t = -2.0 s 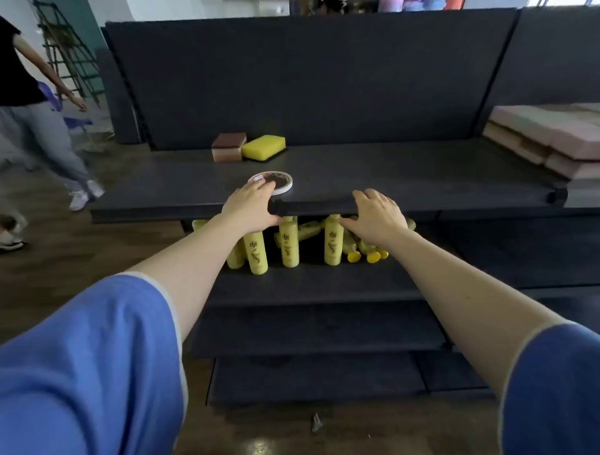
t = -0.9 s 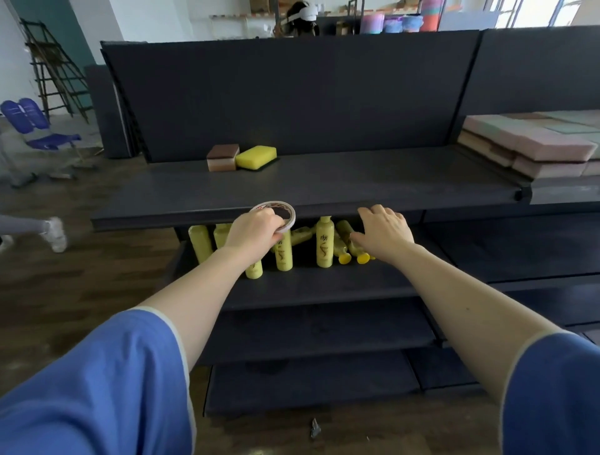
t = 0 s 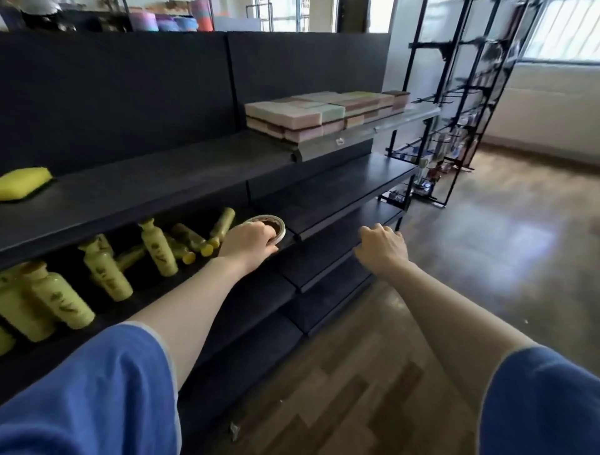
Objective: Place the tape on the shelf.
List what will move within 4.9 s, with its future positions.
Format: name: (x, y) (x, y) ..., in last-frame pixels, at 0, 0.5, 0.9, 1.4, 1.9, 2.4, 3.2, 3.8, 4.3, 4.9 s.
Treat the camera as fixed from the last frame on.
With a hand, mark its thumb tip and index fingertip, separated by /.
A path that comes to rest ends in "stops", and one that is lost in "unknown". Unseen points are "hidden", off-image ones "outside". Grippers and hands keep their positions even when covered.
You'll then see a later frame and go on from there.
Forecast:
white tape roll: (265, 230) (398, 209) (473, 203) (525, 186) (553, 166) outside outside outside outside outside
left hand: (279, 240)/(269, 236) (407, 222)/(397, 216) (478, 214)/(473, 209) (527, 197)/(521, 196) (553, 177)/(546, 175) outside outside outside outside outside
right hand: (356, 242)/(363, 235) (481, 235)/(484, 229) (555, 239)/(564, 235) outside outside outside outside outside outside outside

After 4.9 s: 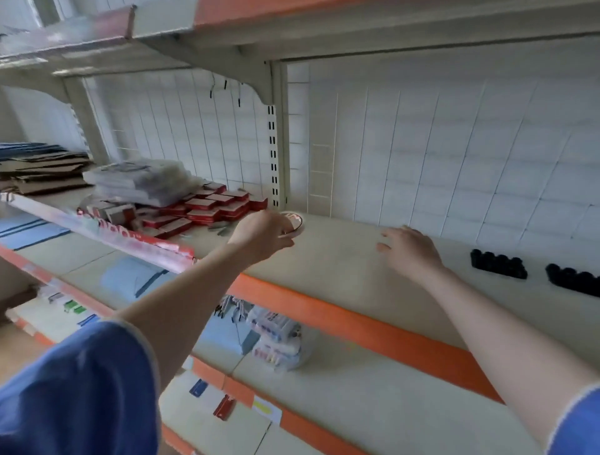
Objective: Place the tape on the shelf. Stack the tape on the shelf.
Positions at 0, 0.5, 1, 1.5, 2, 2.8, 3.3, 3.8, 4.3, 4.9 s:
white tape roll: (287, 225) (291, 218) (300, 217) (300, 219) stops
left hand: (293, 239)/(285, 233) (292, 228)/(291, 227) (301, 223)/(303, 224) (300, 223)/(304, 226) (307, 221)/(311, 217) (456, 265)/(444, 243) outside outside outside outside
right hand: (378, 241)/(383, 232) (351, 228)/(362, 229) (358, 230)/(366, 230) (360, 232)/(365, 233) (384, 237)/(391, 236) outside outside outside unknown

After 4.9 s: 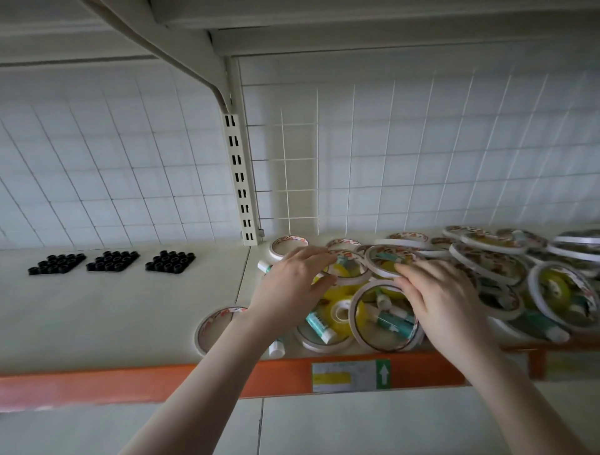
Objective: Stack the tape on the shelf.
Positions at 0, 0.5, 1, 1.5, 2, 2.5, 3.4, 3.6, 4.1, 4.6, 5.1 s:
white tape roll: (344, 266) (341, 268) (294, 252) (135, 275) outside outside outside outside outside outside outside
white tape roll: (393, 261) (392, 262) (371, 250) (286, 255) (125, 272) outside outside outside outside outside outside
left hand: (334, 270)/(338, 249) (334, 286)/(336, 282) (295, 275)/(297, 267) (150, 302)/(150, 289) outside outside outside outside outside outside outside
right hand: (403, 283)/(404, 268) (394, 275)/(387, 263) (377, 264)/(368, 251) (265, 286)/(260, 277) (30, 325)/(20, 323) outside outside outside outside outside outside

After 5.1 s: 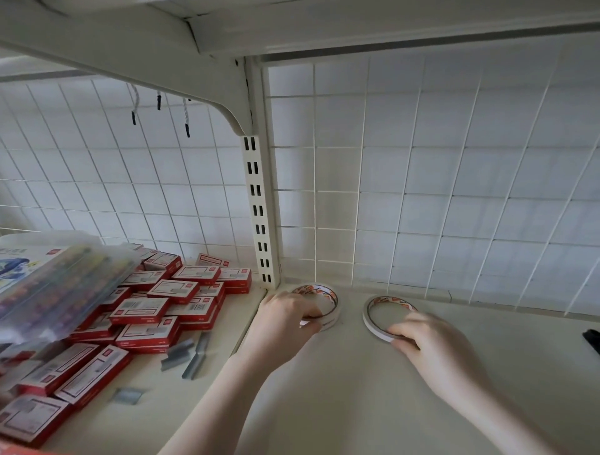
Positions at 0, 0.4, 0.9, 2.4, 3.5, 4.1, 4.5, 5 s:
left hand: (320, 313)/(320, 312) (326, 314)/(322, 318) (324, 318)/(323, 298) outside unknown
right hand: (391, 336)/(391, 341) (394, 336)/(388, 338) (410, 366)/(413, 359) unknown

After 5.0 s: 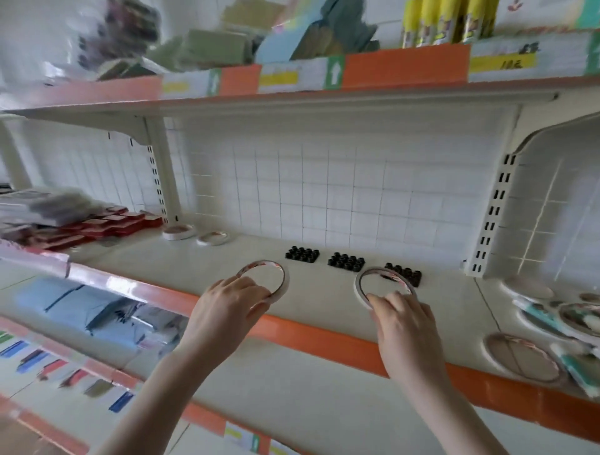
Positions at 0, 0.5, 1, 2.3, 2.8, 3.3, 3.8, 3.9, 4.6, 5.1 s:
white tape roll: (261, 281) (134, 263) (143, 223) (164, 216) (166, 218) (173, 222) (176, 225) stops
white tape roll: (385, 290) (232, 256) (197, 218) (191, 225) (196, 226) (198, 227) (206, 231) (206, 232) stops
left hand: (263, 309)/(265, 305) (146, 292)/(145, 285) (148, 245)/(146, 241) (168, 227)/(172, 223) (166, 232)/(169, 226) (175, 226)/(179, 225) (176, 231)/(171, 231) (177, 231)/(175, 232) (181, 231)/(173, 230) (182, 229)/(173, 229)
right hand: (383, 324)/(374, 304) (253, 290)/(243, 282) (211, 232)/(212, 235) (203, 235)/(204, 238) (204, 237)/(204, 241) (204, 237)/(206, 239) (214, 241)/(215, 239) (215, 241)/(215, 239) (212, 236)/(215, 234) (212, 236)/(216, 235)

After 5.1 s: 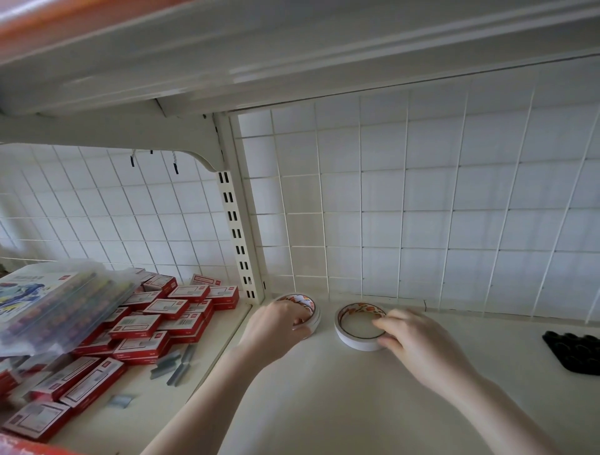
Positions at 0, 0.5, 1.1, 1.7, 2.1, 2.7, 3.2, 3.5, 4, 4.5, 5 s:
white tape roll: hidden hidden hidden hidden hidden hidden outside outside outside outside (335, 391)
white tape roll: hidden hidden hidden outside outside outside outside outside outside outside (521, 355)
left hand: (307, 321)/(291, 324) (312, 323)/(312, 297) (396, 452)/(382, 408) outside outside unknown
right hand: (375, 330)/(374, 323) (407, 327)/(423, 343) outside unknown

